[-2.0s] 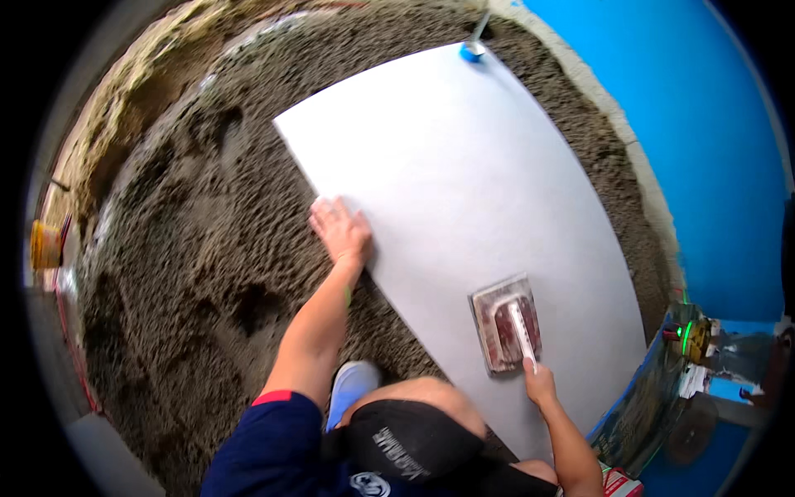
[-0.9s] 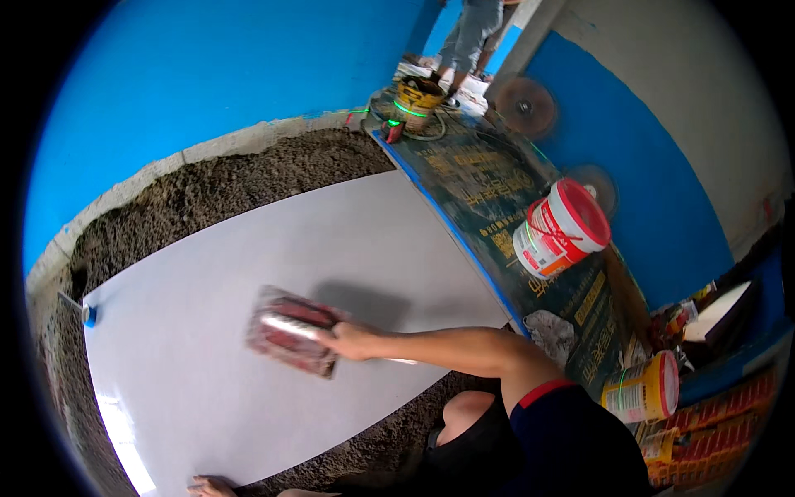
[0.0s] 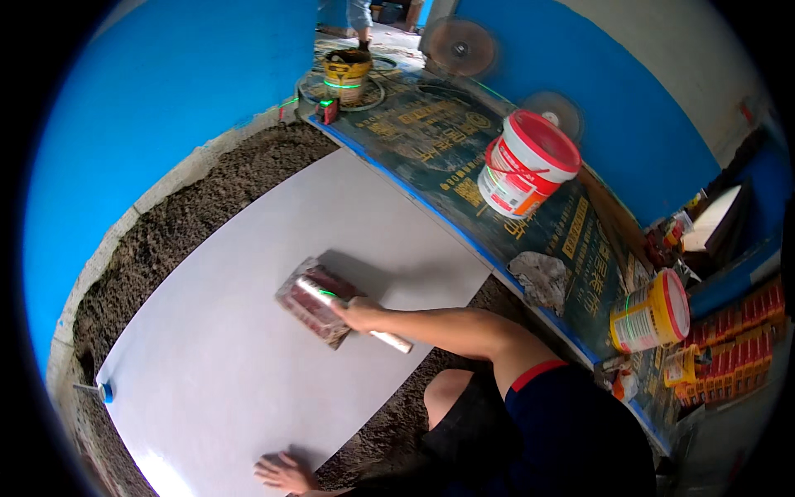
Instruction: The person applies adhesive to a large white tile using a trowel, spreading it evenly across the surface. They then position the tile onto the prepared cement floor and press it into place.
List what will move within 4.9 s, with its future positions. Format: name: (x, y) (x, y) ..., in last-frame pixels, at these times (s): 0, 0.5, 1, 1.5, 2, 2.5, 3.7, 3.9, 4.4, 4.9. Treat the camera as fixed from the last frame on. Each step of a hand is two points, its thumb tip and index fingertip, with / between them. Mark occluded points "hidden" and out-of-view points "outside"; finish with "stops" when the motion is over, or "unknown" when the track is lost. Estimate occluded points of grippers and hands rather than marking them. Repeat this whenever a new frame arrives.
dark red tile beater with white handle: (323, 302) (359, 321) (253, 293) (364, 279) (401, 290) (405, 304) (389, 280) (385, 297) (340, 354) (383, 326)
right hand: (325, 302)/(355, 326) (382, 329)/(395, 327) (347, 312)/(366, 312) (401, 286)/(420, 301) (428, 295)/(445, 312) (429, 308)/(448, 327) (409, 290)/(425, 312) (404, 310)/(418, 324) (362, 363)/(387, 379) (408, 337)/(427, 349)

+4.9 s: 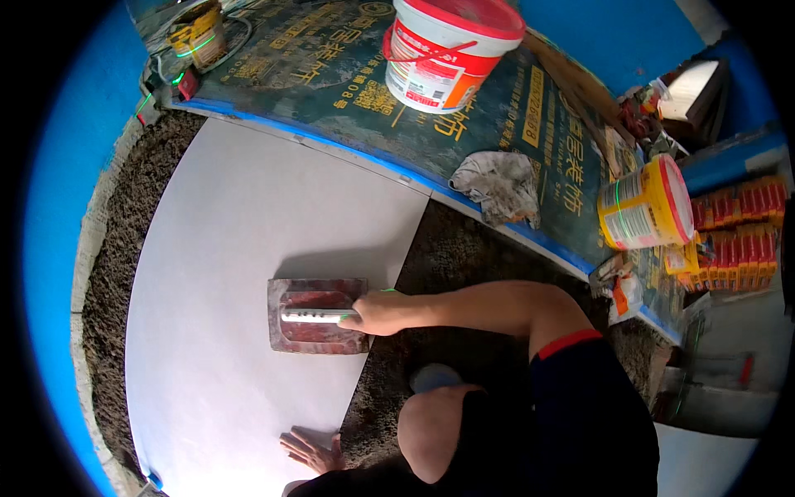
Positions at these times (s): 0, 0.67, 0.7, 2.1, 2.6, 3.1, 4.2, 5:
dark red tile beater with white handle: (318, 316) (302, 322) stops
right hand: (343, 329)/(374, 329) (381, 256)/(393, 256) (394, 240)/(400, 233) (343, 243)/(343, 223) (264, 206)/(266, 174) (237, 171)/(259, 140) (230, 172)/(251, 139) (281, 162)/(289, 139)

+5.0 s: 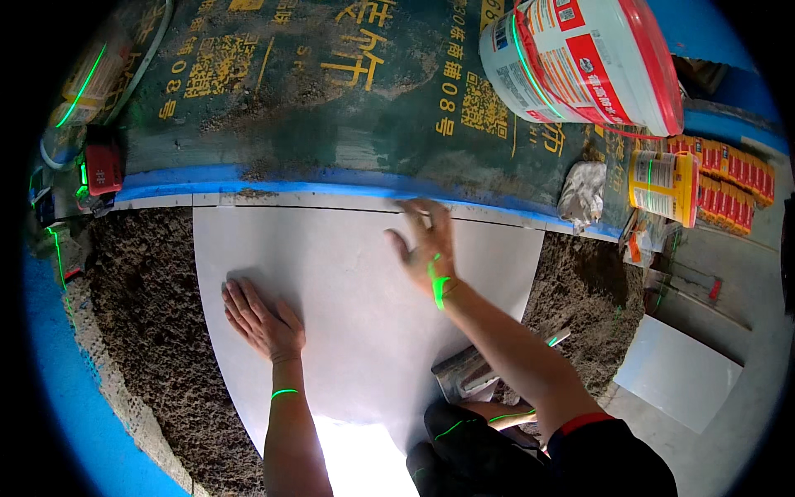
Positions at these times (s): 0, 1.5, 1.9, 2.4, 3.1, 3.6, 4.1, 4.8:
ruler gauge with round blue and white base: outside outside outside outside (318, 492) (375, 377) (404, 232) (372, 219)
left hand: (277, 297)/(240, 279) (302, 315)/(261, 305) (370, 445)/(346, 452) (349, 495)/outside (334, 479)/(324, 483) (378, 396)/(372, 388) (286, 355)/(248, 361) unknown
right hand: (392, 233)/(398, 201) (364, 301)/(378, 256) (303, 226)/(317, 168) (355, 326)/(335, 315) (396, 452)/(383, 449) (385, 343)/(406, 349) (426, 223)/(432, 222) (401, 273)/(404, 248)

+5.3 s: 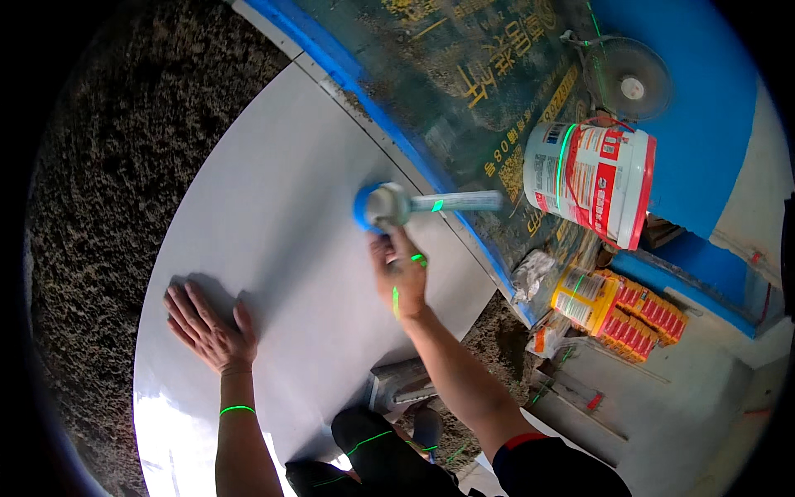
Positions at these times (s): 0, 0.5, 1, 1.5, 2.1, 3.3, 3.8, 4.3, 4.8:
dark red tile beater with white handle: (402, 386) (408, 381) (405, 354) (337, 477) outside (399, 287) (379, 294) (406, 406) (389, 351)
ruler gauge with round blue and white base: (383, 207) (256, 301) stops
left hand: (234, 299)/(185, 280) (222, 296)/(185, 273) (300, 391)/(272, 393) (328, 400)/(300, 400) (325, 404)/(299, 414) unknown
right hand: (370, 239)/(378, 224) (428, 382)/(443, 363) (433, 375)/(441, 362) (398, 456)/(402, 437) outside/(344, 473) (426, 290)/(425, 281) (404, 298)/(405, 293) (443, 413)/(432, 389) (400, 366)/(404, 351)

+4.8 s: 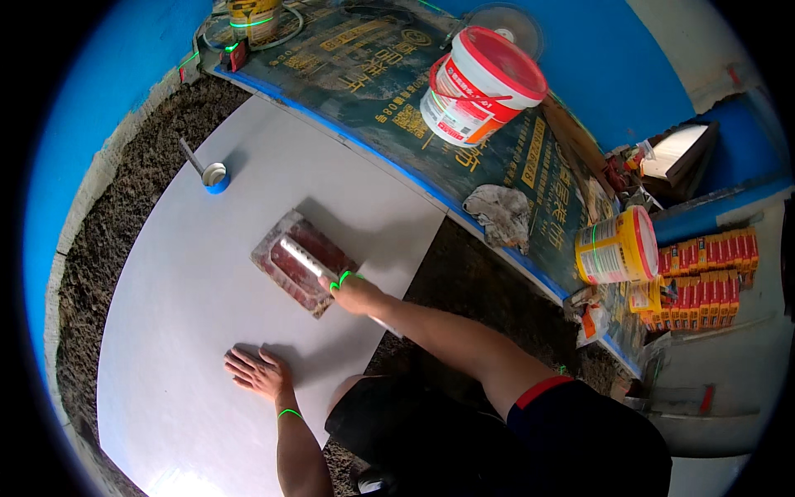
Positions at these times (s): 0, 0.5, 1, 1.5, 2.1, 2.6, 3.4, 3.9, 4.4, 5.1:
dark red tile beater with white handle: (304, 262) (255, 314) (189, 368) hidden hidden (96, 391) (201, 392) (234, 397) (273, 350) (311, 274)
left hand: (259, 354)/(232, 351) (262, 417)/(243, 433) (275, 404)/(253, 421) (273, 409)/(250, 424) (269, 418)/(247, 433) unknown
right hand: (320, 283)/(341, 292) (296, 336)/(317, 341) (213, 361)/(231, 347) (108, 435)/(117, 416) (90, 406)/(97, 389) (111, 386)/(132, 371) (261, 385)/(272, 372) (297, 380)/(313, 358) (346, 356)/(359, 344) (360, 298)/(380, 315)

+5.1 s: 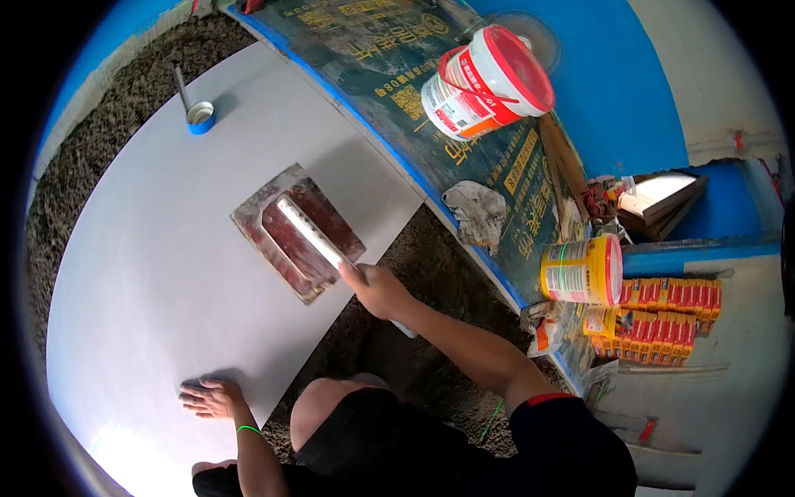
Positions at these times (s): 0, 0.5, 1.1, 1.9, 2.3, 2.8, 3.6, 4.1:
dark red tile beater with white handle: (298, 234) (316, 209) (326, 216) (316, 168) (310, 176) (288, 133) (280, 161) (280, 170)
left hand: (199, 379)/(178, 385) (255, 277)/(223, 274) (260, 272)/(229, 264) (270, 267)/(238, 257) (254, 252)/(223, 237) (165, 175)/(142, 173) (166, 170)/(142, 171) (161, 175)/(138, 177)
right hand: (345, 269)/(359, 292) (366, 247)/(371, 273) (353, 237)/(362, 266) (337, 180)/(351, 205) (331, 180)/(352, 217) (309, 123)/(319, 148) (295, 151)/(303, 176) (350, 176)/(380, 163)

